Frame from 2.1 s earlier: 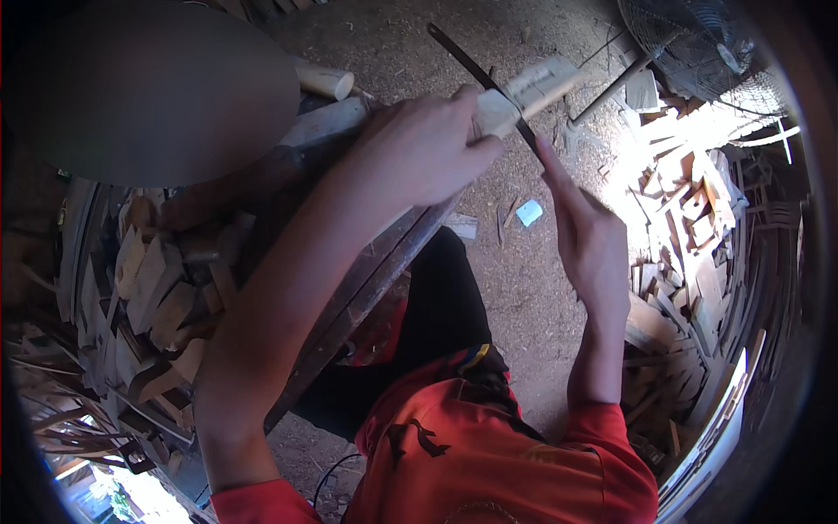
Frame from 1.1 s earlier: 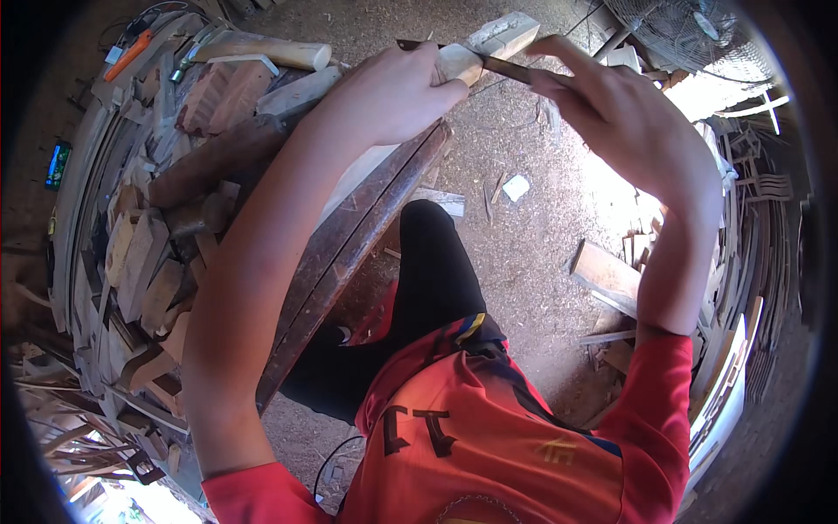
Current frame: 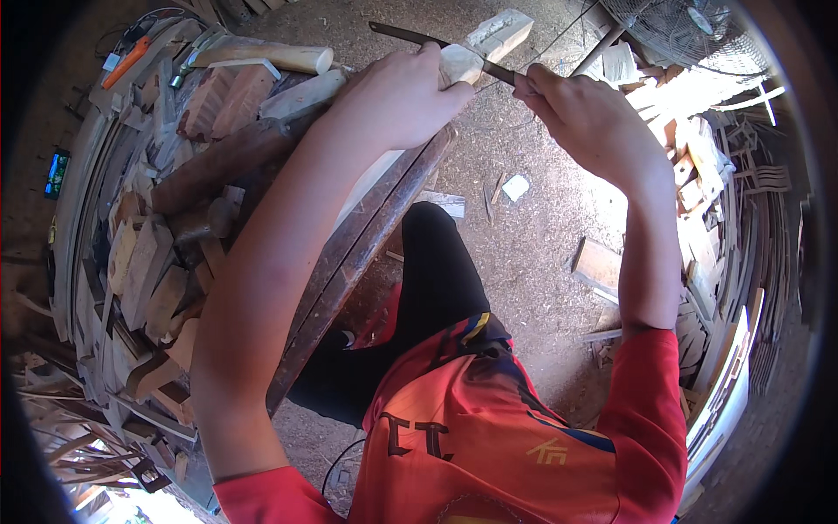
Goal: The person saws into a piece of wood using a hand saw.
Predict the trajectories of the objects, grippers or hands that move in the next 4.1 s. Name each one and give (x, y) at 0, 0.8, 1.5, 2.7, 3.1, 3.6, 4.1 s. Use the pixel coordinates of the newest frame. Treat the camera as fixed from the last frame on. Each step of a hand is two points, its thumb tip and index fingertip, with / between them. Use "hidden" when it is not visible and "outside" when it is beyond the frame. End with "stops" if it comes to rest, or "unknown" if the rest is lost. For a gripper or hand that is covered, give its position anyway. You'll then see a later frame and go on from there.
thin metal hand saw blade: (484, 65) (458, 48) (483, 65) (472, 47) (489, 52) (485, 65) (477, 153)
long pale piece of wood: (456, 65) (462, 61) (461, 60) (458, 66) (467, 69) (459, 63) (427, 51)
left hand: (462, 88)/(424, 68) (470, 82)/(437, 64) (469, 80)/(432, 61) (467, 88)/(431, 68) (470, 90)/(435, 67) (464, 83)/(427, 64) (443, 71)/(407, 63)
right hand: (531, 91)/(547, 87) (537, 90)/(543, 84) (555, 105)/(559, 106) (514, 115)/(524, 120) (502, 122)/(506, 125) (492, 146)/(494, 150) (499, 209)/(499, 210)

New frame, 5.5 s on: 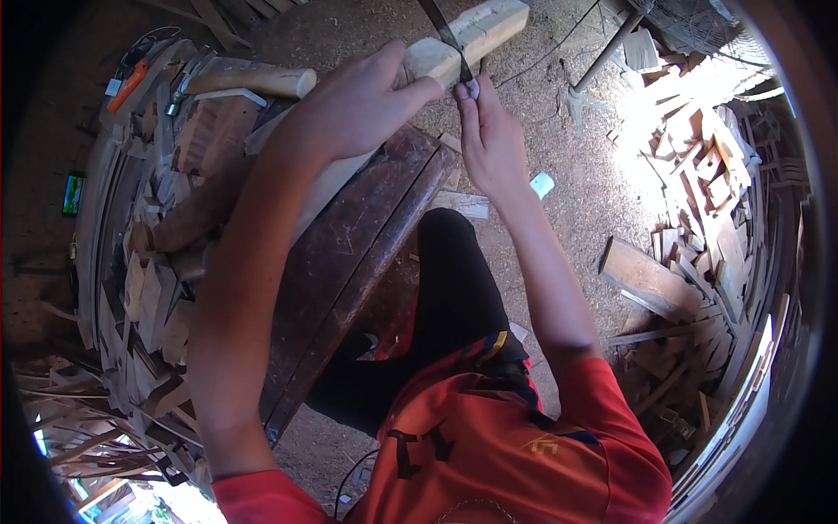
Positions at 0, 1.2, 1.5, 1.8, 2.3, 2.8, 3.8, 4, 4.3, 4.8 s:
thin metal hand saw blade: (446, 34) (466, 37) (447, 31) (468, 76) (481, 91) (493, 165) hidden hidden hidden hidden
long pale piece of wood: (427, 63) (432, 58) (428, 59) (428, 57) (433, 53) (413, 52) hidden hidden hidden hidden
left hand: (438, 87)/(400, 68) (437, 85)/(404, 73) (437, 87)/(402, 70) (442, 85)/(406, 61) (440, 73)/(409, 56) (425, 74)/(395, 65) unknown
right hand: (466, 97)/(473, 103) (487, 108)/(492, 112) (468, 89)/(482, 92) (483, 139)/(488, 142) (495, 150)/(498, 155) (511, 212)/(512, 213) unknown

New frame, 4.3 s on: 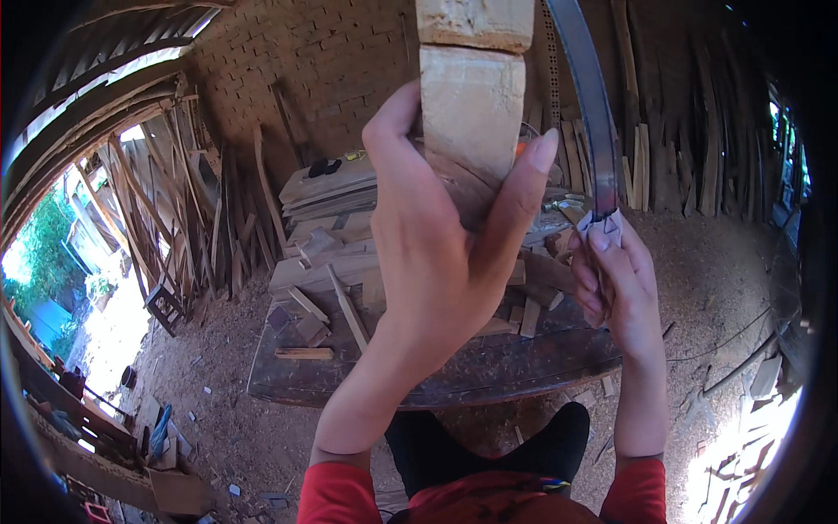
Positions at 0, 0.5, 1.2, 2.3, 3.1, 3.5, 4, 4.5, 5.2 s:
thin metal hand saw blade: (596, 115) (711, 201) (734, 300) (679, 337) (678, 335) (672, 325) (681, 337) (673, 316) (675, 325)
long pale piece of wood: (471, 128) (636, 222) (658, 325) (659, 332) (664, 335) (660, 331) (667, 330) (664, 326) (661, 328)
left hand: (542, 156)/(454, 95) (632, 250)/(630, 194) (657, 346)/(656, 312) (659, 344)/(640, 323) (658, 345)/(647, 327) (656, 342)/(643, 323) (665, 342)/(653, 323) (661, 342)/(648, 320) (662, 340)/(644, 319)
right hand: (599, 227)/(579, 240) (703, 242)/(676, 232) (715, 323)/(704, 324) (699, 410)/(699, 377) (697, 400)/(697, 371) (687, 377)/(685, 348) (693, 390)/(692, 361) (688, 372)/(686, 341) (669, 360)/(668, 365)

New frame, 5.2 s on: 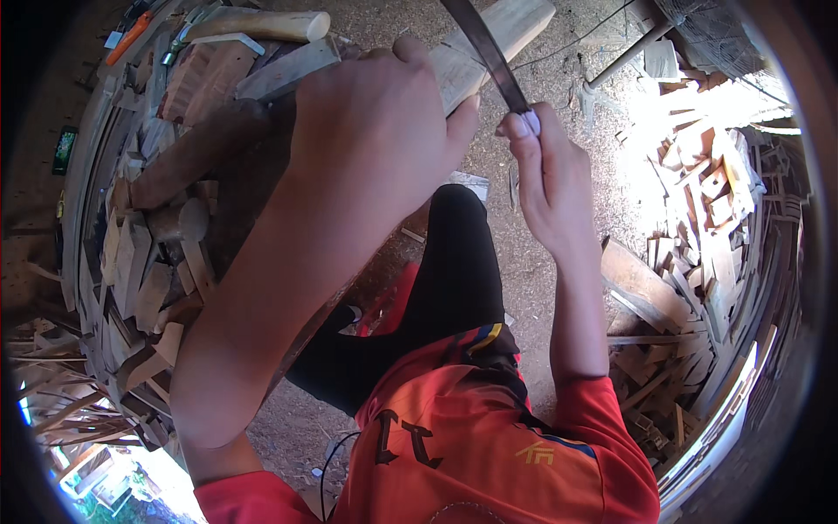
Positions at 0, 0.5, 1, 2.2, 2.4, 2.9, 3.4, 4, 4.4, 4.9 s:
thin metal hand saw blade: (488, 52) (494, 54) (495, 100) (491, 18) (461, 13) (514, 95) (525, 97) (518, 96) (518, 3) (515, 18)
long pale piece of wood: (452, 76) (465, 82) (459, 78) (460, 71) (434, 68) (468, 66) (491, 72) (480, 73) (481, 64) (482, 65)
left hand: (470, 98)/(400, 82) (465, 102)/(396, 82) (469, 100)/(408, 81) (475, 102)/(418, 81) (458, 98)/(402, 76) (472, 96)/(422, 78) (491, 100)/(439, 78) (484, 97)/(428, 80) (480, 96)/(428, 77) (467, 95)/(406, 69)
right hand: (514, 125)/(518, 129) (484, 125)/(489, 124) (491, 166)/(492, 162) (497, 146)/(497, 147) (483, 131)/(485, 131) (504, 153)/(499, 156) (500, 156)/(495, 149) (502, 159)/(499, 156) (499, 138)/(494, 134) (479, 123)/(481, 115)

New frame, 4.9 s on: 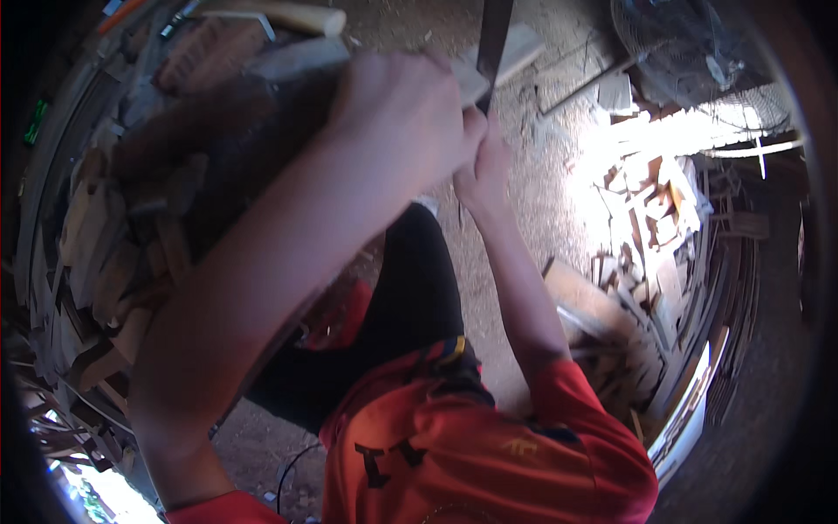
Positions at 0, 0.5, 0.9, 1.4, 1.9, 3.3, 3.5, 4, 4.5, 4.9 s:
thin metal hand saw blade: (492, 46) (515, 160) (520, 130) (501, 98) (507, 96) (504, 72) (499, 102) (473, 56) (473, 108) (488, 74)
long pale piece of wood: (469, 81) (475, 74) (445, 81) (426, 81) (450, 101) (467, 95) (469, 93) (450, 89) (453, 94) (456, 93)
left hand: (452, 105)/(400, 78) (461, 106)/(424, 69) (445, 100)/(407, 61) (445, 111)/(422, 70) (471, 127)/(432, 63) (481, 125)/(423, 84) (480, 125)/(424, 82) (471, 129)/(427, 100) (476, 120)/(426, 90) (476, 116)/(423, 89)
right hand: (447, 138)/(449, 132) (492, 217)/(485, 221) (493, 202)/(482, 210) (486, 185)/(474, 196) (485, 188)/(478, 199) (470, 163)/(460, 165) (463, 175)/(457, 177) (455, 166)/(453, 166) (452, 168)/(452, 164) (448, 155)/(446, 154)

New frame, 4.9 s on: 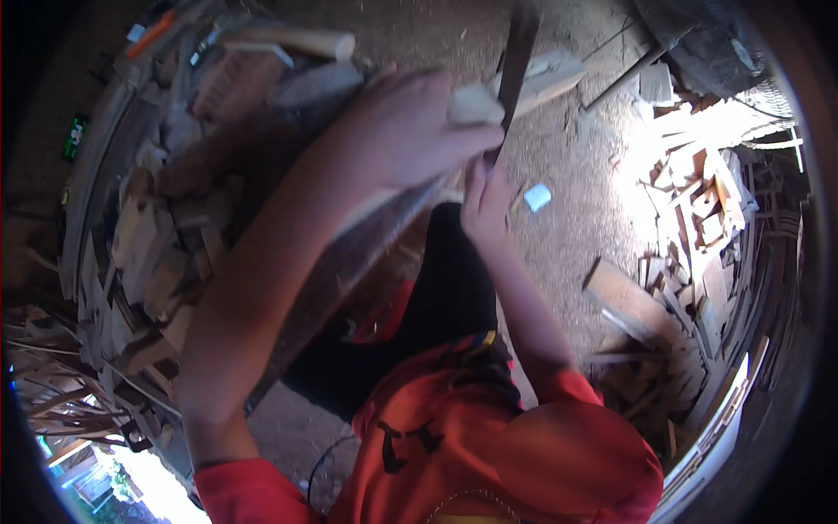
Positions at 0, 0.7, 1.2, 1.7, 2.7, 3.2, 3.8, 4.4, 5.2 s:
thin metal hand saw blade: (513, 79) (497, 62) (490, 50) (482, 62) (495, 143) (496, 100) (510, 93) (505, 87) (510, 43)
long pale piece of wood: (471, 107) (464, 107) (460, 108) (459, 103) (473, 109) (463, 99) (477, 102) (475, 94) (470, 90)
left hand: (490, 130)/(441, 104) (478, 136)/(443, 103) (477, 139)/(443, 101) (471, 144)/(448, 94) (479, 133)/(447, 89) (482, 127)/(435, 83) (485, 127)/(442, 82) (484, 125)/(439, 77) (482, 121)/(441, 75)
right hand: (479, 162)/(478, 160) (470, 167)/(473, 159) (473, 176)/(477, 167) (462, 143)/(463, 133) (478, 168)/(477, 161) (473, 158)/(470, 154) (483, 163)/(479, 158) (483, 163)/(478, 158) (483, 154)/(478, 151)

